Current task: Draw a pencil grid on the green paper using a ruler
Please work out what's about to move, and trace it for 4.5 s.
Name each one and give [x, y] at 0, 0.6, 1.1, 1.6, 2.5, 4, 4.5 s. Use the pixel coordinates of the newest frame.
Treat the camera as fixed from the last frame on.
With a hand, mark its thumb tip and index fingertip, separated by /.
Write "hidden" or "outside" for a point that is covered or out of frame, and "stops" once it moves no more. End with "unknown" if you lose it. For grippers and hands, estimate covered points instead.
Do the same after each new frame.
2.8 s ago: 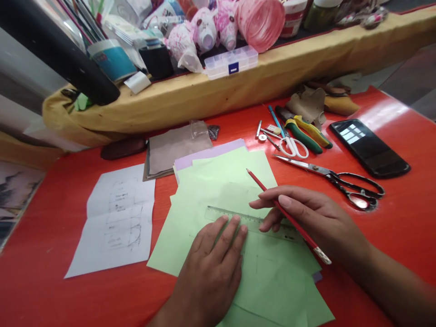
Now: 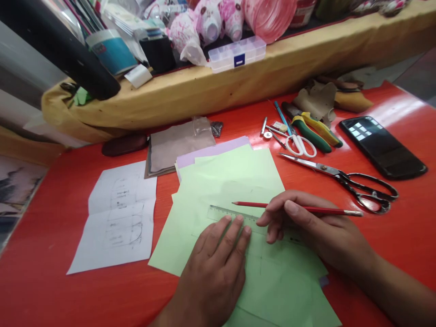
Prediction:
red pencil: [297, 208] [297, 210] [293, 216] [284, 215] [280, 215] [305, 220] [305, 220]
right hand: [284, 203]/[269, 212] [283, 205]/[267, 214] [274, 209]/[260, 220] [263, 207]/[252, 218] [261, 209]/[250, 220] [276, 211]/[271, 227] [275, 211]/[270, 227]

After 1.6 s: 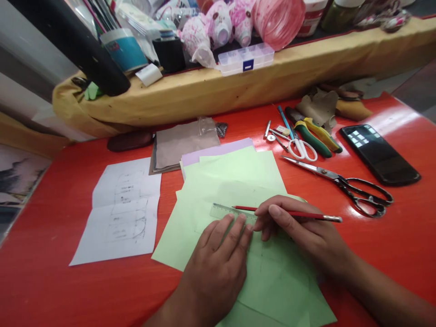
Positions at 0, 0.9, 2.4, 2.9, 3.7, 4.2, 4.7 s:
red pencil: [287, 213] [283, 214] [306, 218] [306, 219] [307, 222] [303, 232] [271, 236]
clear plastic ruler: [259, 223] [258, 223] [258, 223] [259, 224] [260, 247] [263, 255] [257, 256]
left hand: [238, 250]/[253, 226] [238, 252]/[253, 225] [239, 251]/[252, 226] [240, 250]/[252, 226] [243, 253]/[255, 240] [244, 264]/[232, 219] [234, 258]/[234, 219]
right hand: [268, 206]/[256, 215] [266, 207]/[254, 218] [279, 210]/[274, 225] [278, 209]/[273, 225] [283, 217]/[269, 215] [282, 234]/[271, 229] [262, 264]/[254, 242]

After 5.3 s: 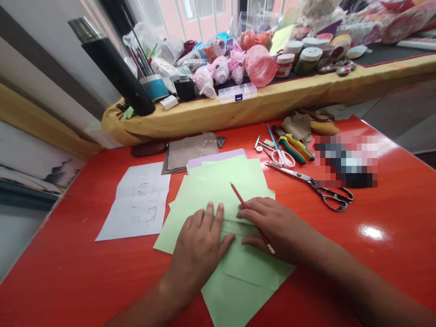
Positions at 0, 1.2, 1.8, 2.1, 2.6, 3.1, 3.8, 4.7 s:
red pencil: [252, 218] [263, 201] stops
clear plastic ruler: [240, 229] [238, 210] [244, 203] [246, 202] [247, 199] stops
green paper sheet with pencil lines: [221, 227] [230, 220] stops
left hand: [228, 231]/[223, 205] [222, 229]/[221, 211] [232, 232]/[233, 212] [227, 227]/[230, 210] stops
right hand: [243, 236]/[237, 220] [256, 208]/[249, 202] [257, 203]/[250, 200] [257, 202]/[249, 200] [257, 198]/[248, 199] [259, 199]/[248, 200] [260, 200]/[248, 200] [263, 200]/[248, 199]

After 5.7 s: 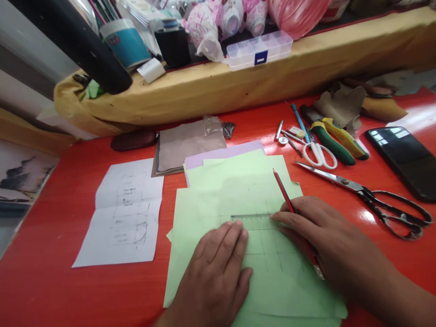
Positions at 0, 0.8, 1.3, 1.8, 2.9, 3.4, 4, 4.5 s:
red pencil: [298, 223] [298, 223] [297, 223] [298, 224] [303, 213] [299, 210] [296, 209] [296, 208]
right hand: [298, 224]/[274, 221] [296, 225]/[274, 221] [296, 225]/[274, 221] [296, 224]/[275, 222] [267, 199]/[255, 212] [264, 197]/[262, 221] [261, 197]/[260, 219] [260, 197]/[259, 218]

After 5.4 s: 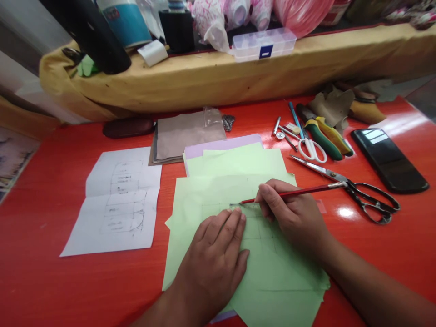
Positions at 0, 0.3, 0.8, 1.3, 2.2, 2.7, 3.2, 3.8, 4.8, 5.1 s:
red pencil: [293, 193] [297, 192] [293, 194] [298, 203] [355, 249] [343, 247] [330, 243] [325, 242] stops
clear plastic ruler: [270, 210] [270, 210] [270, 211] [268, 212] [270, 238] [280, 254] stops
left hand: [246, 246]/[247, 217] [246, 246]/[248, 217] [246, 246]/[247, 217] [248, 250]/[247, 219] [244, 255]/[250, 245] [236, 270]/[255, 256] [249, 294]/[257, 268] [255, 294]/[256, 261] stops
right hand: [260, 184]/[259, 206] [263, 183]/[261, 205] [261, 185]/[260, 206] [265, 190]/[257, 202] [314, 219]/[297, 218] [305, 223]/[292, 217] [294, 224]/[285, 220] [290, 227]/[282, 218] stops

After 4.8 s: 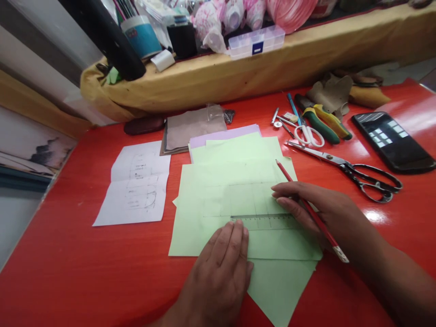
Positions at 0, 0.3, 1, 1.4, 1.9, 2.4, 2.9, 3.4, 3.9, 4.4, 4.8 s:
red pencil: [311, 211] [311, 211] [311, 212] [311, 211] [311, 211] [312, 211] [311, 212] [311, 212] [310, 213] [318, 222] [320, 229]
right hand: [279, 199]/[273, 192] [280, 200]/[274, 193] [280, 201]/[274, 193] [280, 200]/[274, 192] [280, 201]/[274, 192] [280, 200]/[274, 192] [279, 201]/[274, 192] [279, 202]/[274, 193] [278, 201]/[273, 193] [283, 203]/[272, 197] [281, 218]/[258, 221]

